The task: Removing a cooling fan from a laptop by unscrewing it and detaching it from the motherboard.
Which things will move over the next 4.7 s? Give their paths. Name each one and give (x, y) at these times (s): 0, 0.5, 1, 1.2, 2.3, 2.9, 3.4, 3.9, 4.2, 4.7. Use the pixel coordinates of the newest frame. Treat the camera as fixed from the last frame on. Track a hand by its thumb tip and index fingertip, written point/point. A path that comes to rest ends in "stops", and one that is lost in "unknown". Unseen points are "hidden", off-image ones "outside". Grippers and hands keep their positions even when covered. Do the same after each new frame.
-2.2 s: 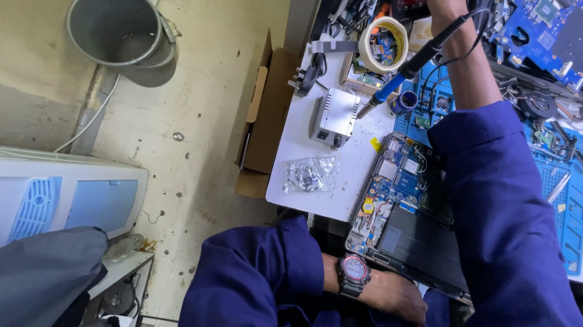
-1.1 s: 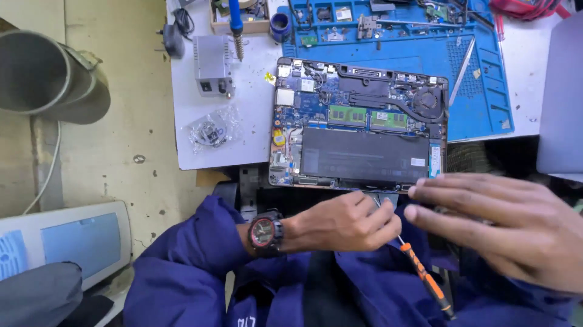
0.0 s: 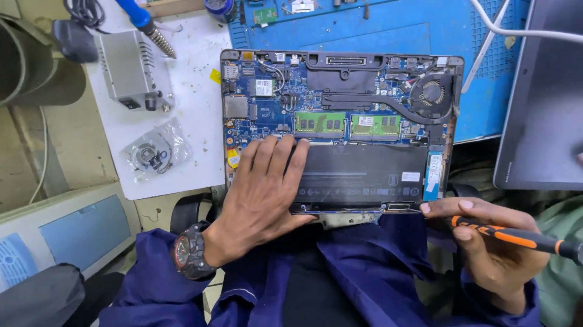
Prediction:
orange and black screwdriver: (506, 235) (508, 192) (474, 187) (459, 158) (353, 70) (339, 90) (354, 83) (348, 72) (343, 95) (336, 97)
left hand: (317, 220)/(302, 142) (319, 220)/(297, 142) (330, 224)/(311, 138) (324, 124)/(321, 104) (323, 100)/(330, 109) (328, 96)/(332, 105) (336, 99)/(358, 106) (338, 86)/(350, 83) (356, 105)/(324, 99) (315, 97)/(341, 99)
right hand: (462, 231)/(469, 202) (477, 185)/(501, 178) (450, 183)/(449, 173) (411, 144)/(430, 132) (328, 73)/(376, 33) (336, 63)/(373, 55) (370, 55)/(382, 70) (377, 47)/(360, 66) (331, 84)/(355, 83) (339, 106)/(311, 66)

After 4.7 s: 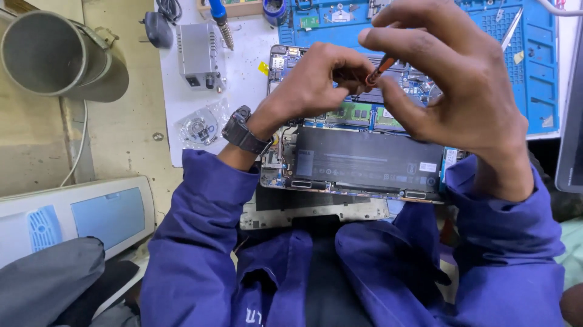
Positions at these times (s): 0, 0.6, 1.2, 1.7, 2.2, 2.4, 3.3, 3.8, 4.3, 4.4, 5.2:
orange and black screwdriver: (383, 66) (379, 63) (375, 58) (390, 67) (384, 63) (388, 60) (483, 51) (492, 47) (443, 48) (441, 49) (422, 66)
left hand: (353, 86)/(376, 87) (374, 94)/(371, 85) (377, 86)/(359, 85) (381, 101)/(367, 92) (382, 101)/(360, 88) (373, 105)/(360, 88) (364, 27)/(358, 30) (361, 25)/(363, 28) (408, 77)/(415, 79) (407, 76)/(412, 80) (404, 76)/(409, 77)
right hand: (384, 75)/(367, 40) (397, 51)/(373, 42) (363, 82)/(388, 35) (387, 73)/(393, 19) (396, 68)/(373, 38) (388, 65)/(376, 37) (494, 49)/outside (497, 39)/outside (461, 50)/(451, 44) (456, 47)/(450, 43) (428, 44)/(447, 47)

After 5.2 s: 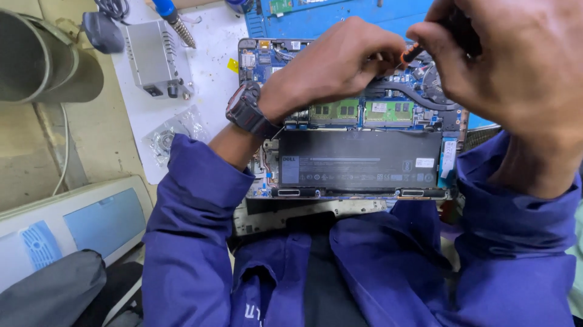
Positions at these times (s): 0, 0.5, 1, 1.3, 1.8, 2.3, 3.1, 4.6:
orange and black screwdriver: (412, 55) (435, 55) (431, 54) (425, 52) (427, 55) (444, 49) (482, 102) hidden
laptop cooling fan with heat pipe: (434, 87) (434, 87) (434, 87) (434, 87) (434, 87) (434, 87) (434, 87) (447, 83)
left hand: (392, 66)/(397, 68) (395, 69)/(409, 79) (384, 68)/(418, 64) (411, 77)/(400, 64) (385, 79)/(396, 66) (382, 77)/(380, 74) (342, 12)/outside (357, 77)/(360, 83)
right hand: (418, 27)/(440, 30) (443, 61)/(417, 27) (485, 57)/(425, 21) (434, 39)/(443, 15) (452, 55)/(436, 36) (470, 36)/(457, 32) (521, 120)/(513, 80) (463, 108)/(471, 88)

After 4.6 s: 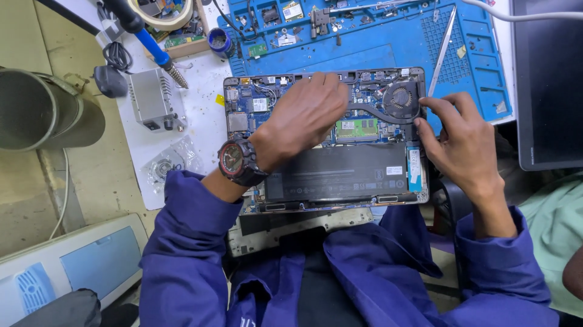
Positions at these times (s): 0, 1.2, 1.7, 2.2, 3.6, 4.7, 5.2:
orange and black screwdriver: hidden hidden hidden (464, 124) (525, 99) (453, 96) (453, 96)
laptop cooling fan with heat pipe: (401, 99) (399, 100) (401, 101) (401, 105) (419, 138) (351, 191) (380, 212)
left hand: (327, 100)/(329, 105) (322, 104)/(333, 104) (330, 107)/(339, 104) (329, 108)/(340, 103) (352, 140)/(343, 138) (293, 238)/(327, 219) (311, 252)/(338, 237)
right hand: (420, 119)/(423, 102) (421, 123)/(420, 108) (420, 127)/(420, 112) (447, 117)/(444, 99) (523, 100)/(525, 67) (447, 147)/(442, 130) (390, 203)/(391, 177)

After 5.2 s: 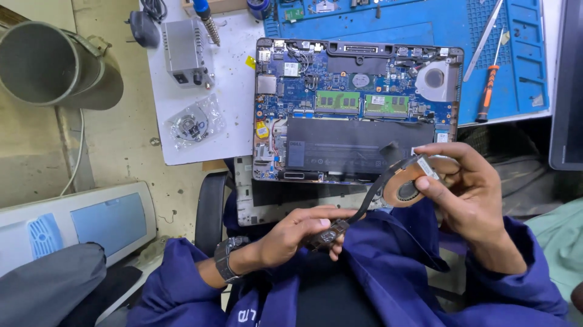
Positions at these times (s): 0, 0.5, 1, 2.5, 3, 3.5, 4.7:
laptop cooling fan with heat pipe: (407, 185) (400, 195) (394, 201) (368, 220) (365, 219) (361, 229) (346, 193)
left hand: (329, 222)/(355, 213) (349, 208)/(363, 190) (358, 205)/(359, 205) (331, 221)/(337, 222) (329, 220)/(336, 221) (327, 229)/(330, 228) (317, 199)/(321, 197)
right hand: (417, 179)/(420, 154) (410, 189)/(415, 161) (402, 193)/(404, 164) (377, 196)/(382, 191) (371, 226)/(375, 214) (378, 238)/(383, 234) unknown

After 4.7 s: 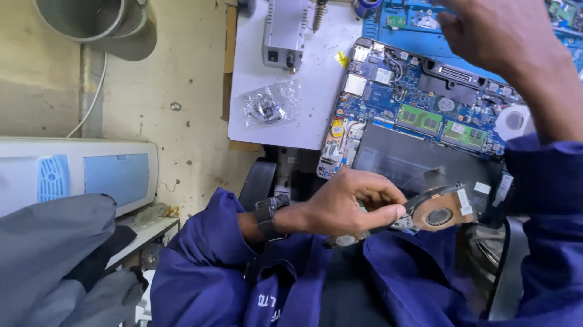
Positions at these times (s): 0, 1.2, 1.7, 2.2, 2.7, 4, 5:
laptop cooling fan with heat pipe: (438, 213) (435, 217) (438, 231) (432, 217) (414, 201) (392, 170) (394, 171)
left hand: (403, 211)/(404, 210) (407, 210)/(406, 212) (410, 218)/(416, 218) (352, 230)/(348, 190) (388, 217)/(389, 209) (366, 176)/(363, 183) (367, 181)/(367, 183)

